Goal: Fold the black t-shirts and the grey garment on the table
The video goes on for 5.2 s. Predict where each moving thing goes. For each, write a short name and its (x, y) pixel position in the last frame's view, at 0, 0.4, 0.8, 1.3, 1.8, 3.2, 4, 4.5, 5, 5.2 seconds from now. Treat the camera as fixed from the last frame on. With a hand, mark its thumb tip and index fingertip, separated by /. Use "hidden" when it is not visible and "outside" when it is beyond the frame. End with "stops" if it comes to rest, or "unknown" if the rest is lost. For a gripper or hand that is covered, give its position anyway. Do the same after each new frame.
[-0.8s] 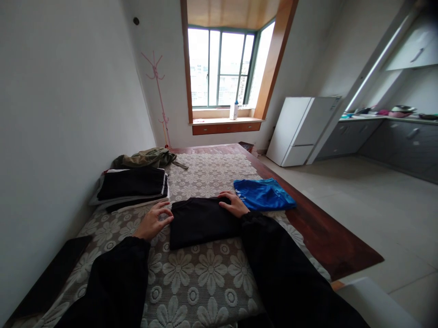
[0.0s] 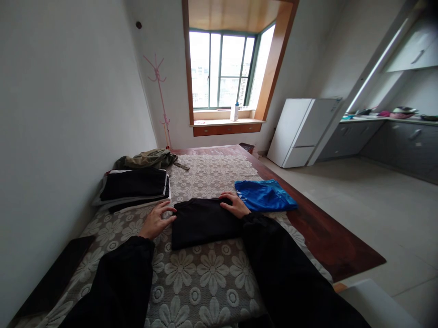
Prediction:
left hand: (176, 217)/(176, 213) (176, 224)/(176, 214) (176, 232)/(177, 217) (175, 245)/(176, 213) (174, 245)/(176, 212) (176, 249)/(177, 211) (175, 248)/(177, 212) (188, 246)/(189, 209) (194, 232)/(193, 209) (191, 228)/(190, 208)
right hand: (221, 205)/(218, 200) (221, 205)/(218, 200) (221, 205)/(218, 200) (221, 205)/(218, 200) (221, 205)/(218, 199) (193, 248)/(195, 246) (204, 246)/(201, 240) (198, 246)/(192, 219) (203, 222)/(206, 205) (204, 222)/(206, 205)

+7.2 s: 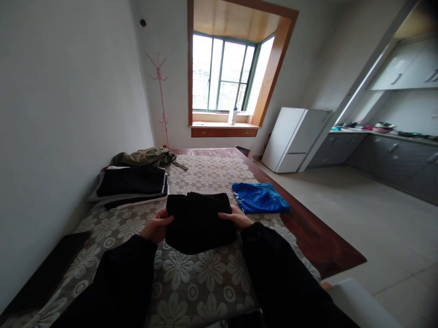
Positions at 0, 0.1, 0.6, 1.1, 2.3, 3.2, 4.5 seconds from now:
plain black folded t-shirt: (199, 221) (200, 213) (202, 202) (204, 200) (220, 187) (254, 175) (274, 178)
left hand: (175, 217)/(178, 212) (175, 211)/(177, 205) (182, 211)/(179, 201) (183, 213)/(180, 205) (184, 217)/(183, 209) stops
right hand: (218, 215)/(216, 209) (222, 208)/(220, 200) (222, 207)/(222, 199) (222, 208)/(223, 202) (228, 174)/(222, 155) (264, 164)/(259, 148) (283, 166)/(277, 150)

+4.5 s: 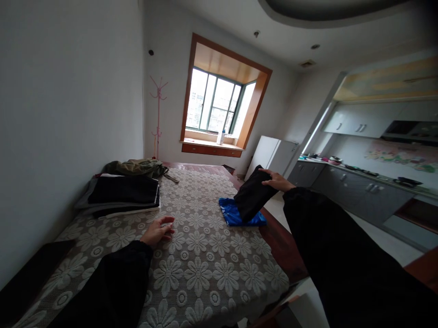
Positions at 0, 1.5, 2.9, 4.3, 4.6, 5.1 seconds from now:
plain black folded t-shirt: (254, 194) (271, 201) (243, 207) (242, 209) (243, 208) (249, 208)
right hand: (261, 184)/(257, 171) (277, 190)/(271, 177) (255, 197)/(254, 188) (254, 206)/(253, 196) (226, 203)/(224, 195) (221, 208)/(220, 199)

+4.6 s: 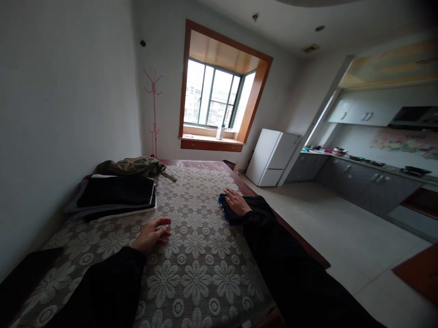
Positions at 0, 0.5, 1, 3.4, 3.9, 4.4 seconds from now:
black t-shirt with white hem: (116, 191) (116, 191) (116, 191) (144, 218) (168, 222) (174, 225)
left hand: (173, 227)/(171, 223) (174, 227)/(172, 224) (168, 227)/(172, 223) (153, 212)/(155, 211) unknown
right hand: (226, 201)/(223, 192) (221, 207)/(220, 197) (221, 207)/(220, 197) (151, 208)/(149, 210) (220, 201)/(219, 194) (225, 209)/(225, 198)

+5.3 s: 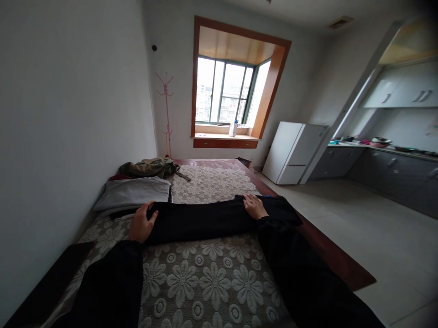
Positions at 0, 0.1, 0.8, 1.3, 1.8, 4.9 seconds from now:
black t-shirt with white hem: (200, 221) (200, 221) (204, 218) (207, 255) (204, 252) outside
left hand: (156, 211)/(155, 202) (156, 211)/(156, 202) (150, 208)/(149, 207) (137, 215)/(141, 217) (151, 213)/(150, 211) outside/(18, 327)
right hand: (245, 202)/(241, 196) (245, 202)/(242, 196) (256, 198)/(255, 197) (266, 204)/(263, 208) (252, 205)/(252, 204) (430, 313)/(422, 301)

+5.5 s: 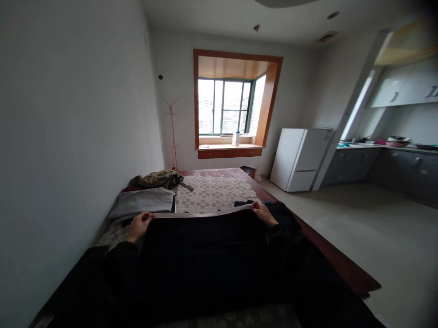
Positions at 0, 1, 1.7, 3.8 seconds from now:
black t-shirt with white hem: (204, 257) (203, 264) (204, 266) (197, 284)
left hand: (154, 215)/(152, 218) (148, 228)/(146, 225) (125, 318)/outside (113, 260)/(111, 257)
right hand: (250, 206)/(251, 207) (254, 218)/(255, 210) (291, 295)/(293, 294) (292, 249)/(290, 248)

